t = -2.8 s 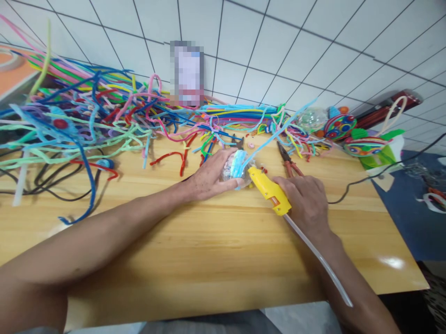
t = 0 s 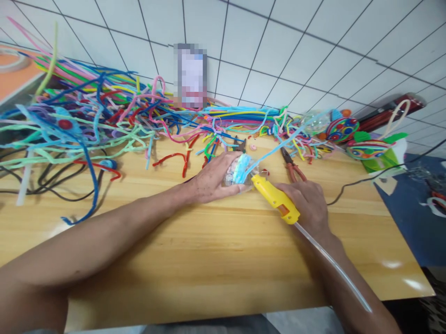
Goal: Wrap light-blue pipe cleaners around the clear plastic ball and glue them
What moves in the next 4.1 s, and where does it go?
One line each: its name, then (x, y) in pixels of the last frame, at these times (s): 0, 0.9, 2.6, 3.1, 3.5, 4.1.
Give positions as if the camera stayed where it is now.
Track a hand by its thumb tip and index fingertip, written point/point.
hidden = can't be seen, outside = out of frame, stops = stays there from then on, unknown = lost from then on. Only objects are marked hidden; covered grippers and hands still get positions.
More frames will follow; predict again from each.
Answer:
yellow hot glue gun: (276, 199) (276, 196) (274, 196) (321, 189) (348, 185) (346, 188)
right hand: (280, 196)/(274, 184) (280, 194)/(272, 184) (271, 193)/(266, 190) unknown

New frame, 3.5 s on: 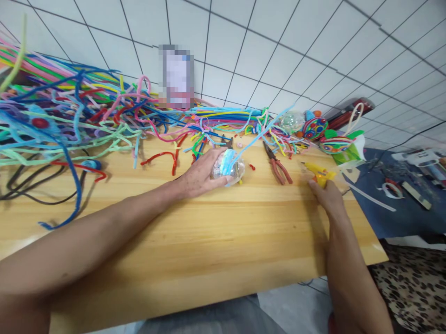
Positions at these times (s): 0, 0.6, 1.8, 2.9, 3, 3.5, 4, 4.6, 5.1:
light-blue pipe cleaner: (256, 140) (257, 140) (264, 146) (259, 147) (258, 147) (254, 146) (249, 145) (238, 148) (238, 148)
left hand: (231, 180)/(231, 151) (231, 180)/(230, 151) (232, 185)/(236, 156) (230, 183)/(235, 156) (230, 183)/(236, 156) (230, 184)/(241, 158) (229, 183)/(242, 169) (226, 174)/(239, 159) (230, 187)/(238, 158)
right hand: (309, 180)/(314, 186) (253, 164)/(254, 167) (234, 160)/(242, 166) (232, 159)/(240, 161) (232, 159)/(239, 159) (236, 159)/(243, 153) (244, 157)/(251, 148) (231, 176)/(231, 163) (232, 179)/(231, 162)

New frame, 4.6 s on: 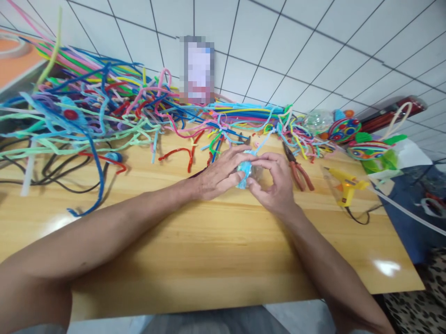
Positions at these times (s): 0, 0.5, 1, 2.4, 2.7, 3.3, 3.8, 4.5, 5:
light-blue pipe cleaner: (259, 148) (259, 148) (260, 151) (252, 163) (252, 163) (253, 165) (253, 167) (253, 166) (252, 162)
left hand: (244, 175)/(259, 160) (246, 189)/(258, 159) (244, 186)/(262, 162) (246, 187)/(260, 155) (248, 187)/(260, 153) (250, 188)/(263, 154) (250, 189)/(264, 156) (250, 198)/(259, 152) (253, 183)/(255, 157)
right hand: (249, 177)/(250, 164) (249, 180)/(250, 163) (250, 180)/(250, 170) (249, 180)/(250, 166) (250, 179)/(254, 159) (255, 172)/(253, 162) (255, 168)/(255, 164) (252, 173)/(258, 161) (247, 187)/(258, 166)

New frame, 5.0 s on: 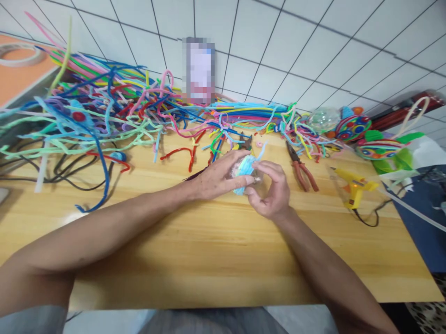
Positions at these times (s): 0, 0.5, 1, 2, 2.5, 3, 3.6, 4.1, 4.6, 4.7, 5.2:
clear plastic ball with pipe cleaner bands: (246, 173) (245, 167) (244, 169) (241, 165) (243, 169) (248, 163) (247, 165) stops
light-blue pipe cleaner: (250, 162) (249, 159) (248, 159) (244, 155) (245, 157) (252, 157) (252, 159) stops
left hand: (251, 183)/(254, 157) (249, 181)/(253, 155) (246, 174)/(251, 154) (247, 164)/(248, 149) (249, 165)/(251, 151) (251, 184)/(252, 143) (244, 180)/(252, 147) (244, 183)/(252, 149) (243, 183)/(252, 148) (243, 182)/(251, 146) (241, 187)/(254, 148)
right hand: (246, 187)/(255, 166) (245, 184)/(252, 163) (245, 181)/(248, 162) (241, 185)/(247, 153) (241, 188)/(247, 153) (241, 183)/(257, 146) (250, 175)/(252, 149) stops

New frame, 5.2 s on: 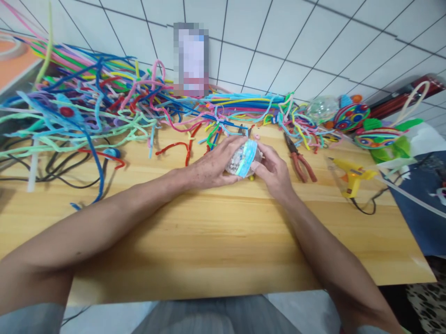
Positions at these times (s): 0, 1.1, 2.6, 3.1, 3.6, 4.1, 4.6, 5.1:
left hand: (239, 179)/(252, 139) (245, 175)/(247, 141) (244, 174)/(247, 145) (247, 167)/(247, 144) (246, 172)/(251, 145) (243, 172)/(250, 142) (244, 174)/(252, 147) (244, 168)/(250, 148)
right hand: (250, 164)/(249, 140) (238, 178)/(246, 144) (238, 179)/(248, 145) (236, 181)/(245, 149) (238, 179)/(244, 152) (241, 178)/(252, 148) (243, 178)/(249, 150) (241, 178)/(247, 148)

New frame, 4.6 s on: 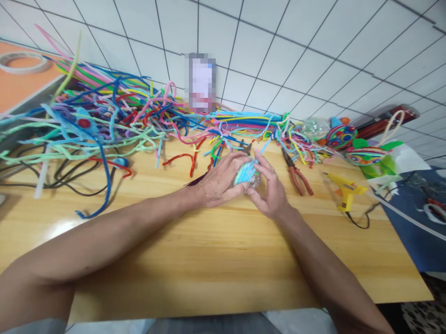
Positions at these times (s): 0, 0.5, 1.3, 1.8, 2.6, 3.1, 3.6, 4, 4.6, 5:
yellow hot glue gun: (347, 190) (347, 190) (347, 190) (347, 190) (347, 190) (347, 190) (348, 189) (324, 179) (291, 170) (289, 169)
light-blue pipe cleaner: (252, 167) (249, 168) (251, 167) (253, 169) (254, 169) (251, 155) (252, 158) (249, 156) stops
left hand: (247, 187)/(255, 162) (247, 182)/(253, 163) (248, 191)/(255, 158) (248, 193)/(259, 160) (247, 190)/(258, 160) (245, 186)/(252, 157) (244, 188)/(250, 157) (243, 184)/(249, 155) stops
right hand: (246, 190)/(253, 165) (244, 190)/(251, 164) (248, 185)/(256, 158) (252, 182)/(256, 166) (252, 182)/(259, 161) (311, 174)/(311, 178) (334, 190)/(344, 201) (307, 182)/(308, 178) (282, 175)/(274, 170) (282, 176)/(273, 172)

